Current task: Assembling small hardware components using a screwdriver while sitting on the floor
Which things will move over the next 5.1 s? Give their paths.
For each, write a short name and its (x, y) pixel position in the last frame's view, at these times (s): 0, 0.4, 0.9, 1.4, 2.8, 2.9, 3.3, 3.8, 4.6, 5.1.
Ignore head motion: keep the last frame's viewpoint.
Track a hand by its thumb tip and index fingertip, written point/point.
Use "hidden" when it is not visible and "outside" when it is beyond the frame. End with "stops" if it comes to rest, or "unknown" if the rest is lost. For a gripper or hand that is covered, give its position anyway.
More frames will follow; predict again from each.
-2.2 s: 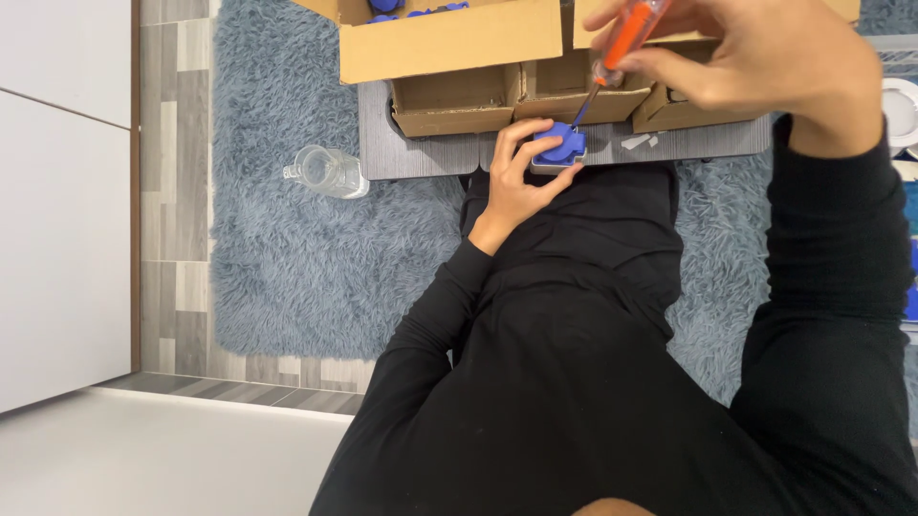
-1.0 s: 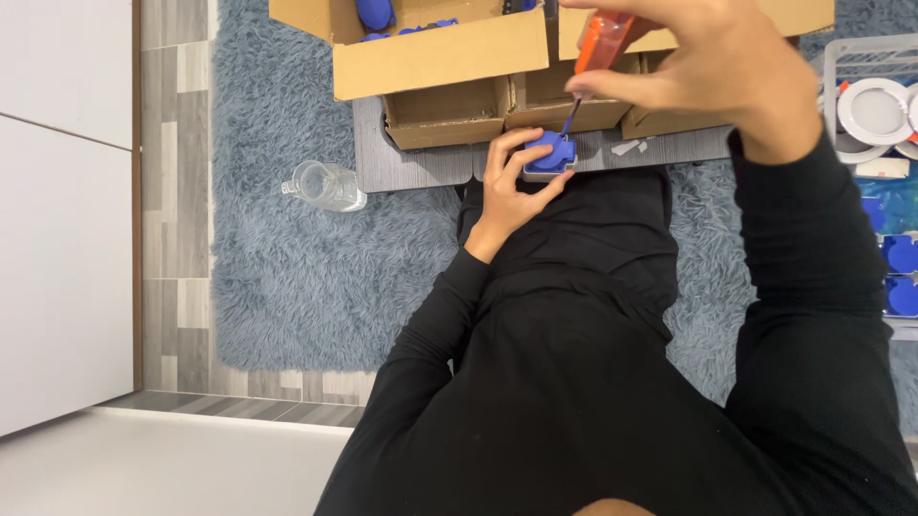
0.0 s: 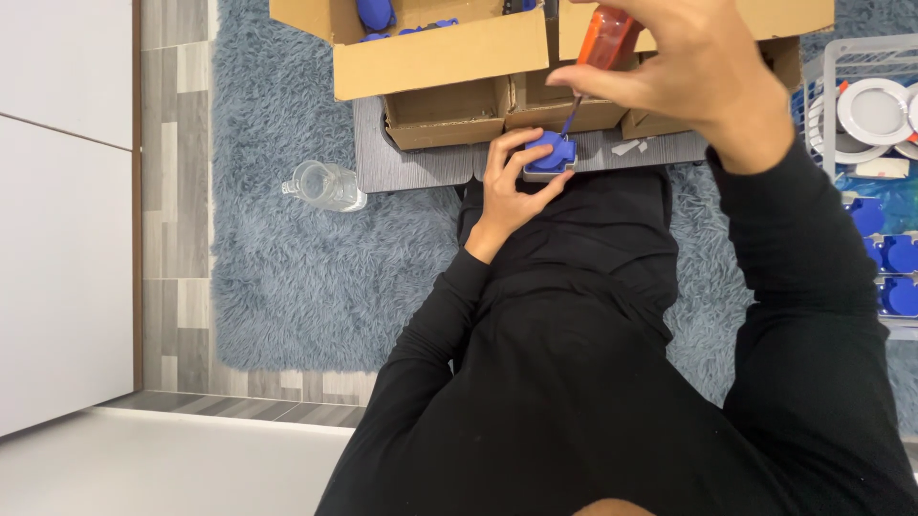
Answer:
orange-handled screwdriver: (598, 53) (599, 52) (595, 50) (599, 52) (604, 58) (632, 39) (566, 68) (539, 83) (576, 83) (627, 85)
left hand: (566, 173)/(548, 147) (567, 173)/(548, 147) (567, 174)/(548, 148) (566, 175)/(549, 148) (566, 174)/(548, 148) (565, 173)/(548, 149) (564, 171)/(548, 148) (565, 173)/(547, 148) (561, 165)/(535, 136) (476, 109)/(472, 88)
right hand: (559, 68)/(602, 1) (586, 67)/(610, 19) (566, 68)/(603, 8) (586, 72)/(584, 21) (583, 74)/(600, 15) (609, 46)/(633, 9) (561, 75)/(593, 34) (532, 96)/(557, 55) (582, 85)/(625, 50) (651, 77)/(707, 52)

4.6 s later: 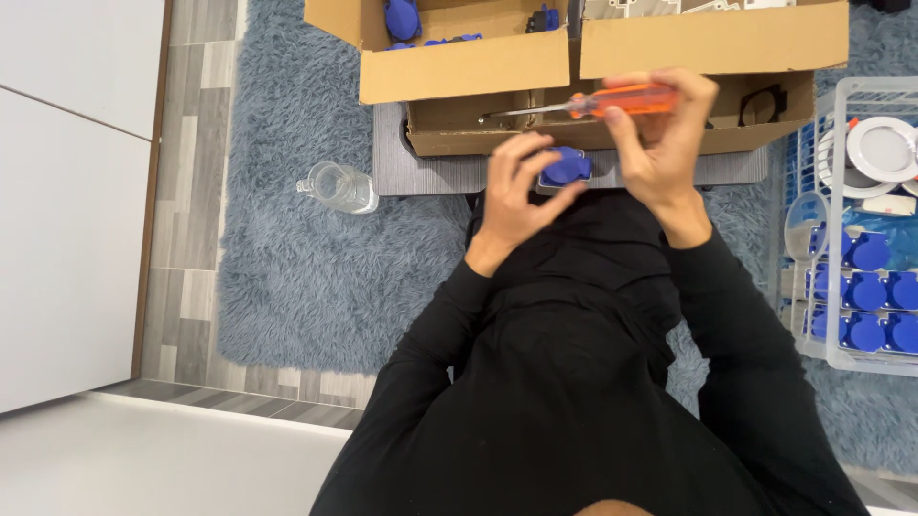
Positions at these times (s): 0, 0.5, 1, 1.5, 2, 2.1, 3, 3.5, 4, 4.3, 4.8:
orange-handled screwdriver: (602, 103) (653, 108) (673, 116) (683, 133) (701, 144) (700, 144) (717, 136) (680, 131) (643, 126) (639, 110) (641, 108)
left hand: (580, 181)/(556, 151) (501, 121)/(499, 100) (507, 137)/(503, 123) (514, 149)/(515, 133) (520, 157)/(522, 141) (521, 158)/(523, 142) (554, 176)/(546, 168) (587, 199)/(581, 163) (585, 188)/(577, 165) stops
right hand: (608, 105)/(653, 75) (676, 102)/(734, 82) (705, 108)/(764, 86) (711, 131)/(774, 107) (735, 140)/(809, 112) (731, 142)/(804, 114) (743, 135)/(795, 94) unknown

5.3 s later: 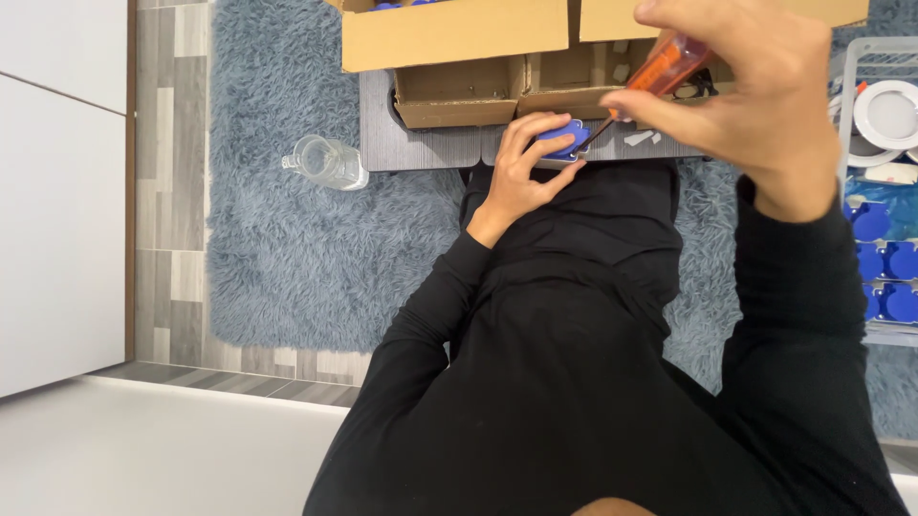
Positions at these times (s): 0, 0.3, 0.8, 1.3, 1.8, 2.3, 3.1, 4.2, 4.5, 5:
orange-handled screwdriver: (648, 82) (649, 78) (642, 87) (646, 75) (630, 89) (633, 68) (626, 70) (611, 91) (619, 88) (617, 87)
right hand: (612, 86)/(650, 11) (581, 73)/outside (641, 111)/outside (572, 89)/outside (636, 113)/(610, 2) (577, 75)/outside (590, 85)/(624, 20) (600, 112)/(588, 46) (604, 120)/(600, 34) (582, 111)/(622, 27)

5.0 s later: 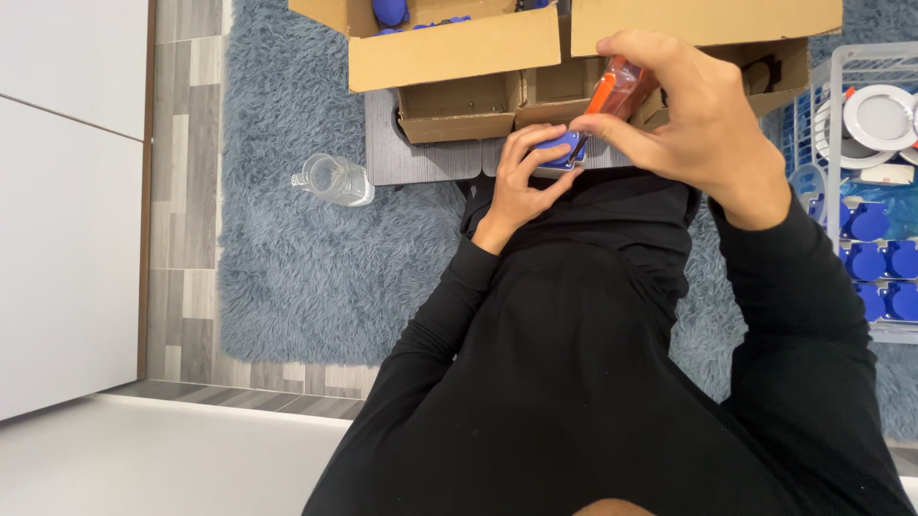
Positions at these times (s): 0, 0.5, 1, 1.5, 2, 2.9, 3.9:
orange-handled screwdriver: (608, 96) (652, 62) (549, 83) (555, 88) (595, 82) (659, 93) (662, 99)
left hand: (575, 170)/(568, 147) (574, 166)/(568, 148) (574, 165)/(569, 149) (573, 167)/(567, 151) (544, 144)/(527, 123) (477, 117)/(476, 107) (464, 130)/(459, 122)
right hand: (576, 120)/(610, 40) (646, 54)/(719, 4) (539, 92)/(567, 48) (545, 94)/(577, 54) (595, 78)/(639, 43) (701, 77)/(763, 53) (688, 92)/(761, 64)

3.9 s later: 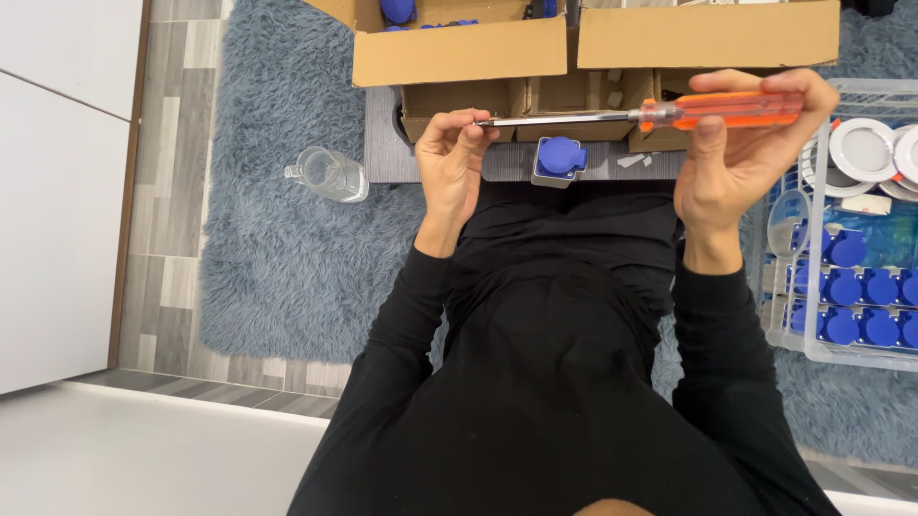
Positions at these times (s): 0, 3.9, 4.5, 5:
orange-handled screwdriver: (674, 113) (513, 148) (491, 133) (498, 117)
left hand: (473, 130)/(469, 122) (526, 178)/(498, 120) (510, 163)/(472, 106) (515, 131)/(462, 83)

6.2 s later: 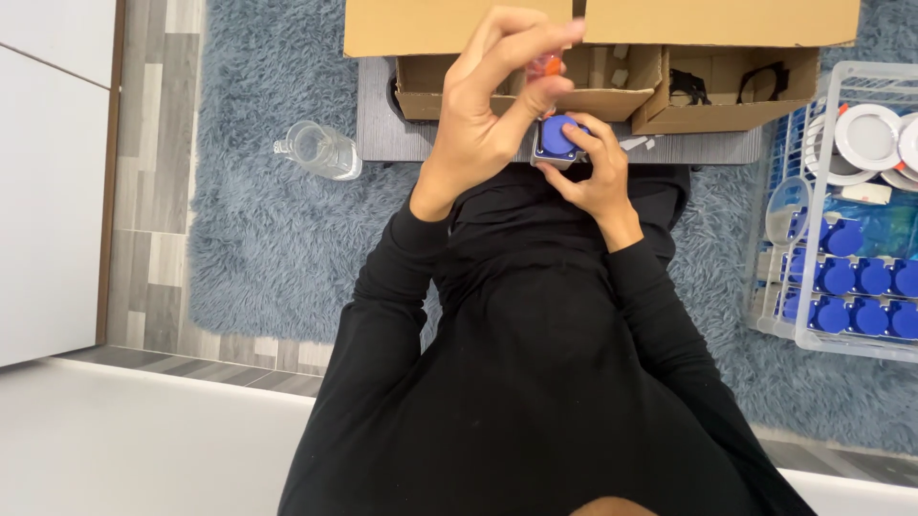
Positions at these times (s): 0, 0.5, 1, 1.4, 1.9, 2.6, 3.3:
orange-handled screwdriver: (544, 75) (544, 80) (550, 91) (554, 94) (556, 92) (560, 98) (555, 103)
left hand: (571, 86)/(577, 36) (560, 81)/(570, 22) (563, 89)/(579, 36) (561, 90)/(576, 41) (562, 87)/(580, 36) (588, 114)/(592, 52) (557, 93)/(582, 48)

